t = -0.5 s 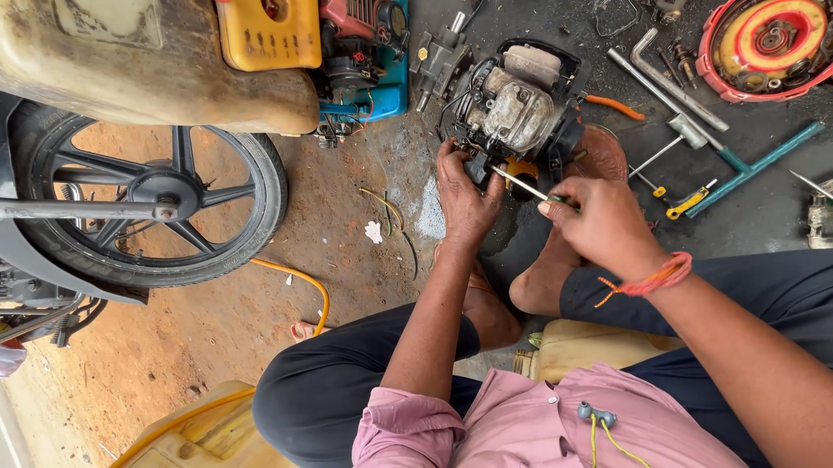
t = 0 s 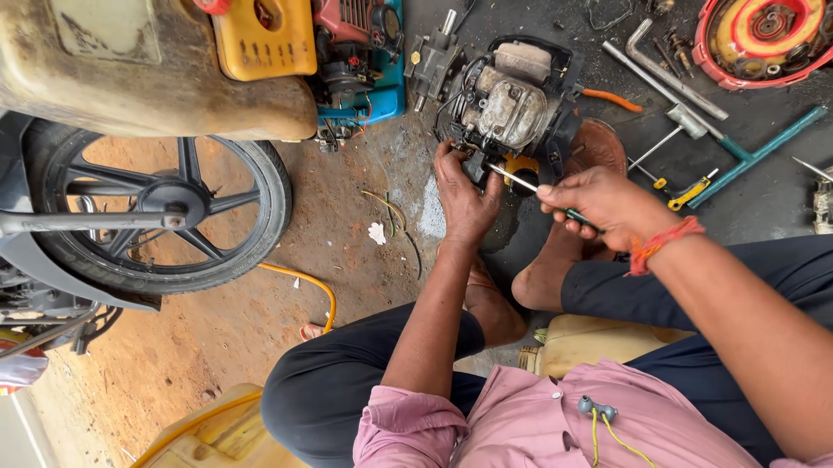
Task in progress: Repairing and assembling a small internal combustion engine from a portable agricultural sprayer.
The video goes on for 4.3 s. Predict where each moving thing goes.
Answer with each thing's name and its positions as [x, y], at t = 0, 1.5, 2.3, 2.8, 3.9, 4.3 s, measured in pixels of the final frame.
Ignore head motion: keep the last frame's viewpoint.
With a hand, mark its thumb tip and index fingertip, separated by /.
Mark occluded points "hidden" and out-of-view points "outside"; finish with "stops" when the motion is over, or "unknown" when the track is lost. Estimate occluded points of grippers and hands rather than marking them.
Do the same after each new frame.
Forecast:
green-handled screwdriver: [547, 196] [523, 184] [541, 182] [541, 187] [618, 171] [682, 171]
small grey and black engine: [513, 107] [504, 86] [500, 84] [506, 82] [503, 95] [497, 120]
left hand: [494, 172]/[463, 155] [514, 159]/[470, 144] [526, 169]/[469, 145] [528, 170]/[479, 142] [522, 168]/[480, 151] [500, 170]/[464, 146]
right hand: [541, 196]/[556, 198] [581, 191]/[581, 168] [617, 190]/[616, 183] [610, 193]/[614, 198] [671, 186]/[668, 172] [676, 213]/[696, 173]

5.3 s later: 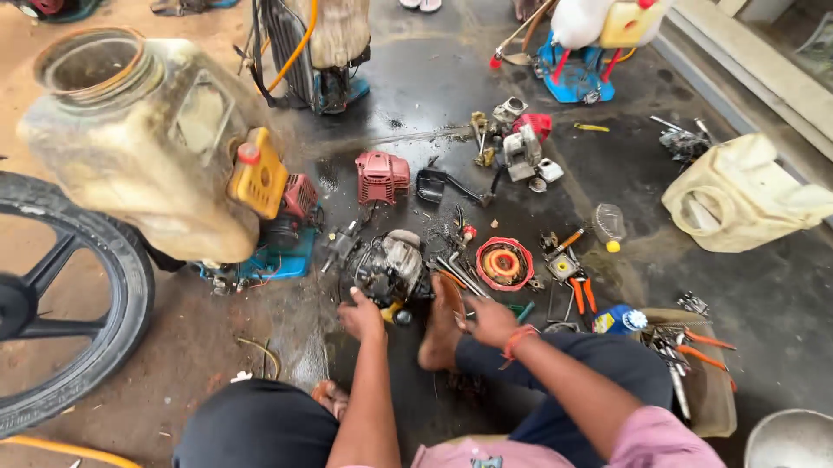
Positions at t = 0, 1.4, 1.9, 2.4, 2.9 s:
small grey and black engine: [389, 268] [401, 253] stops
starter pull cord with handle: hidden hidden [469, 285] [556, 301] [512, 294]
left hand: [355, 285]/[344, 300] [363, 263]/[385, 273] [364, 264]/[382, 285] [360, 269]/[371, 284] [394, 277]/[363, 271]
right hand: [461, 329]/[461, 304] [435, 302]/[426, 296] [499, 234]/[485, 227] [676, 330]/[660, 316] [599, 304]/[594, 297]

